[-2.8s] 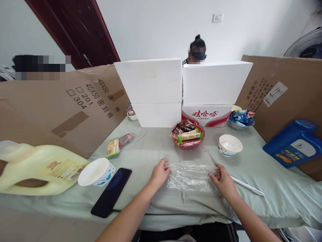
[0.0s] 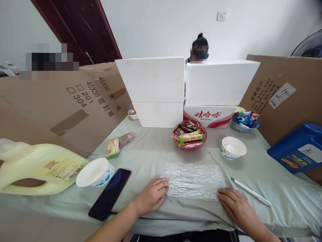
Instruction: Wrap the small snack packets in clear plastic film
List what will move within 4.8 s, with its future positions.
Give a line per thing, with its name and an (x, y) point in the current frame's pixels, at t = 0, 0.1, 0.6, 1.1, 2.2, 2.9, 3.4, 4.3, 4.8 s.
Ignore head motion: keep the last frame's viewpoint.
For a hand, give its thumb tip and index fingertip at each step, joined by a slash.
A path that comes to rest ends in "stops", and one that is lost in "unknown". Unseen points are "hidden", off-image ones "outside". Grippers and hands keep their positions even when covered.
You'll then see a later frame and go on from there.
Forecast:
clear plastic film sheet: (194, 180) (193, 180) (191, 172) (190, 171) (203, 190) (192, 176) (190, 173) (195, 175) (197, 177)
left hand: (162, 193)/(168, 196) (162, 190)/(167, 193) (167, 164)/(168, 165) (181, 170)/(183, 160) (199, 232)/(207, 214) (197, 220)/(203, 194) (195, 207)/(199, 193) (191, 173)/(197, 169) (192, 179)/(197, 174)
right hand: (222, 202)/(217, 197) (222, 200)/(217, 199) (216, 170)/(214, 170) (196, 174)/(195, 165) (227, 222)/(220, 222) (193, 163)/(193, 165) (193, 161)/(194, 162) (197, 211)/(191, 191) (201, 194)/(196, 192)

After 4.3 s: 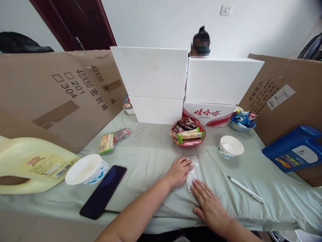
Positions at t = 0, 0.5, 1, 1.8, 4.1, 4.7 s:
clear plastic film sheet: (106, 144) (106, 144) (106, 144) (106, 144) (130, 131) (189, 173)
green and yellow snack packet: (106, 143) (106, 143) (106, 143) (106, 143) (128, 132) (188, 173)
red and dark snack packet in film: (121, 134) (121, 134) (121, 134) (121, 134) (141, 128) (149, 134)
white pen: (246, 189) (246, 189) (246, 189) (246, 189) (241, 186) (217, 179)
left hand: (189, 171)/(195, 168) (190, 177)/(195, 172) (188, 179)/(197, 168) (192, 178)/(193, 167) (130, 133)/(127, 127) (181, 169)/(184, 165)
right hand: (194, 208)/(189, 189) (199, 192)/(194, 190) (198, 178)/(193, 178) (202, 163)/(202, 163) (242, 190)/(238, 183) (212, 179)/(207, 173)

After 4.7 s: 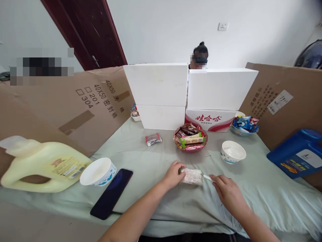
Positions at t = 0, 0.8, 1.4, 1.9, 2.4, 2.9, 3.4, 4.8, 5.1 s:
clear plastic film sheet: (192, 177) (190, 176) (198, 180) (184, 186) (185, 184) (185, 194) (183, 184) (185, 192) (186, 197)
green and yellow snack packet: (191, 177) (191, 176) (192, 177) (192, 177) (192, 177) (190, 182) (181, 128) (191, 133) (191, 133)
white pen: (218, 182) (242, 189) stops
left hand: (184, 174)/(187, 169) (179, 168)/(179, 168) (183, 178)/(186, 169) (188, 209)/(188, 209) (194, 186)/(199, 188) (188, 190)/(191, 175) (183, 133)/(182, 126) (186, 181)/(187, 167) (189, 184)/(191, 166)
right hand: (214, 182)/(209, 177) (204, 181)/(203, 172) (227, 187)/(224, 185) (199, 205)/(196, 206) (208, 186)/(206, 175) (205, 188)/(206, 177) (205, 188)/(204, 178) (195, 187)/(194, 177) (189, 185)/(190, 169)

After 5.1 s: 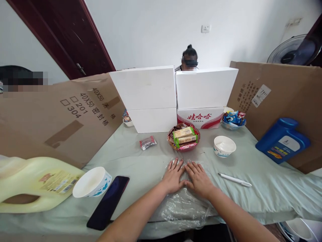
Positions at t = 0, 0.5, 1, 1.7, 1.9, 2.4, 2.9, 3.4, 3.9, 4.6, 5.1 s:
clear plastic film sheet: (184, 195) (187, 189) (191, 191) (188, 187) (190, 187) (190, 189) (188, 182) (188, 181) (186, 183) (186, 182) (191, 185)
left hand: (187, 181)/(187, 165) (166, 219)/(169, 199) (163, 195)/(161, 198) (166, 189)/(168, 190) (164, 186)/(166, 189) (164, 182)/(166, 186) (168, 172)/(169, 172) (168, 171)/(167, 167) (193, 191)/(195, 174) (175, 186)/(174, 167) (165, 201)/(171, 200)
right hand: (186, 182)/(186, 167) (209, 218)/(200, 190) (216, 205)/(214, 210) (208, 183)/(206, 182) (211, 182)/(208, 180) (211, 182)/(209, 185) (211, 174)/(209, 174) (211, 173)/(211, 167) (210, 173)/(210, 168) (198, 185)/(201, 169) (215, 209)/(211, 199)

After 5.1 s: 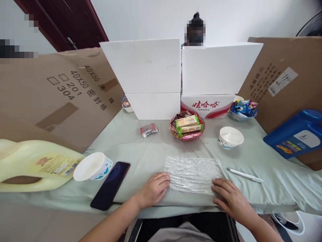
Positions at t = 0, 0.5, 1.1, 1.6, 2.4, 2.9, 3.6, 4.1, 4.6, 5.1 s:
clear plastic film sheet: (192, 175) (188, 174) (184, 171) (182, 171) (181, 173) (190, 183) (198, 176) (196, 174) (197, 179) (198, 174)
left hand: (165, 188)/(171, 187) (157, 180)/(162, 183) (159, 166)/(162, 162) (177, 173)/(180, 164) (170, 180)/(170, 164) (184, 187)/(186, 181) (194, 209)/(200, 184) (197, 211)/(202, 196) (193, 166)/(195, 166) (195, 169)/(199, 164)
right hand: (216, 198)/(211, 188) (213, 194)/(210, 195) (206, 165)/(205, 168) (205, 168)/(204, 166) (193, 190)/(192, 169) (212, 203)/(208, 190) (206, 180)/(203, 182) (197, 161)/(197, 162) (197, 161)/(197, 163) (201, 186)/(197, 175)

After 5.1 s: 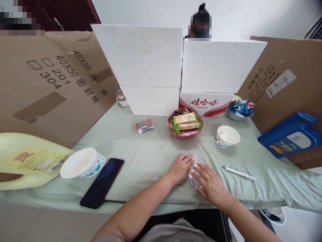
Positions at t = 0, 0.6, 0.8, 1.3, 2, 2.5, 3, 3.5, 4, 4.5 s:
left hand: (191, 167)/(195, 163) (191, 169)/(196, 165) (192, 171)/(196, 168) (188, 169)/(197, 158) (193, 172)/(196, 165) (191, 171)/(195, 161) (194, 175)/(200, 167) (188, 169)/(195, 161) (189, 171)/(192, 168) (187, 167)/(191, 167)
right hand: (197, 185)/(193, 173) (203, 191)/(198, 186) (202, 192)/(197, 190) (197, 165)/(195, 165) (198, 162)/(196, 158) (200, 178)/(197, 176) (200, 182)/(196, 183) (197, 164)/(197, 166) (200, 162)/(202, 163) (195, 172)/(188, 164)

